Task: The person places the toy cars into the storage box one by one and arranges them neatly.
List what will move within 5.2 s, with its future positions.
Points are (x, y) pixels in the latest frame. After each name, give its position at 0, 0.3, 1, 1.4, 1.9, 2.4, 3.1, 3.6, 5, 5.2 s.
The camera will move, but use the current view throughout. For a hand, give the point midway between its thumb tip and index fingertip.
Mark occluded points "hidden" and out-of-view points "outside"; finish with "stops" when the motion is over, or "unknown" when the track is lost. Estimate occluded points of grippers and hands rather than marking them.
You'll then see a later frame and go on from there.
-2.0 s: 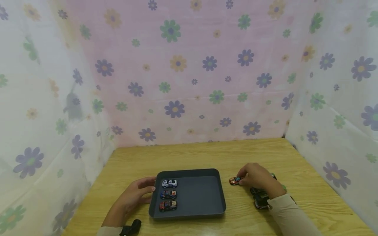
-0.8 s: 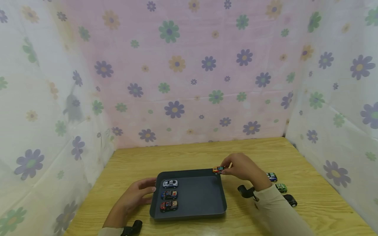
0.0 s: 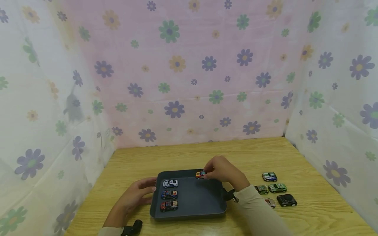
red and orange toy car: (203, 175) (198, 178) (191, 182) stops
right hand: (200, 176) (195, 179) (189, 182) (187, 183) (187, 183) (188, 181) (206, 173) (235, 171) (257, 189) (257, 190)

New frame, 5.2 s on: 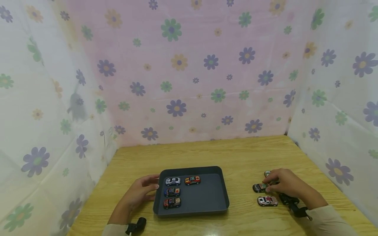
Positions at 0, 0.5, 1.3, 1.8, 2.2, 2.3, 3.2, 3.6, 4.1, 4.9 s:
dark green patterned toy car: (261, 187) (258, 185) (248, 179) (238, 177) (227, 176) (225, 176) (208, 178) (204, 181) (199, 186) (193, 189)
right hand: (259, 188) (256, 184) (247, 180) (236, 177) (225, 176) (223, 176) (206, 179) (202, 181) (196, 185) (191, 189)

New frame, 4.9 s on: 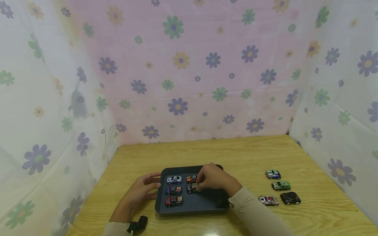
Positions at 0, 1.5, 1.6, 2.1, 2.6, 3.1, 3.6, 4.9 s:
right hand: (192, 188) (202, 182) (204, 182) (227, 183) (252, 190) (262, 197) (265, 203) (260, 203)

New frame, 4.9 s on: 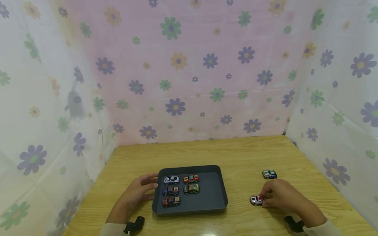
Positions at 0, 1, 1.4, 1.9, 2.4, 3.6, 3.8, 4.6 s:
white and red toy car: (259, 201) (247, 197) (242, 189) (230, 181) (216, 178) (196, 190) (194, 192) (194, 198)
right hand: (256, 203) (244, 198) (239, 190) (228, 183) (214, 179) (193, 192) (192, 194) (192, 198)

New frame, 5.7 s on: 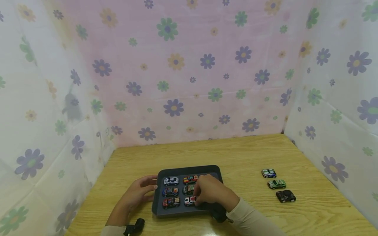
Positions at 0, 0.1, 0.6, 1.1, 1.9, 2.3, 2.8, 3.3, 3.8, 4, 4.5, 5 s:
right hand: (191, 202) (191, 201) (197, 188) (220, 174) (251, 162) (266, 167) (267, 171) (264, 171) stops

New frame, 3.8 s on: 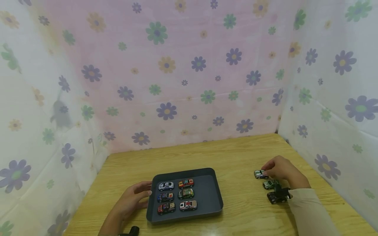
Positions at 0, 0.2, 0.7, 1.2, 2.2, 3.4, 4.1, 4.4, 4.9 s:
white, green and blue toy car: (261, 174) (262, 174) (262, 174) (260, 174) (246, 163) (213, 166) (204, 173) (204, 173) (204, 177)
right hand: (260, 172) (260, 173) (259, 173) (257, 173) (244, 163) (211, 166) (201, 172) (201, 172) (200, 176)

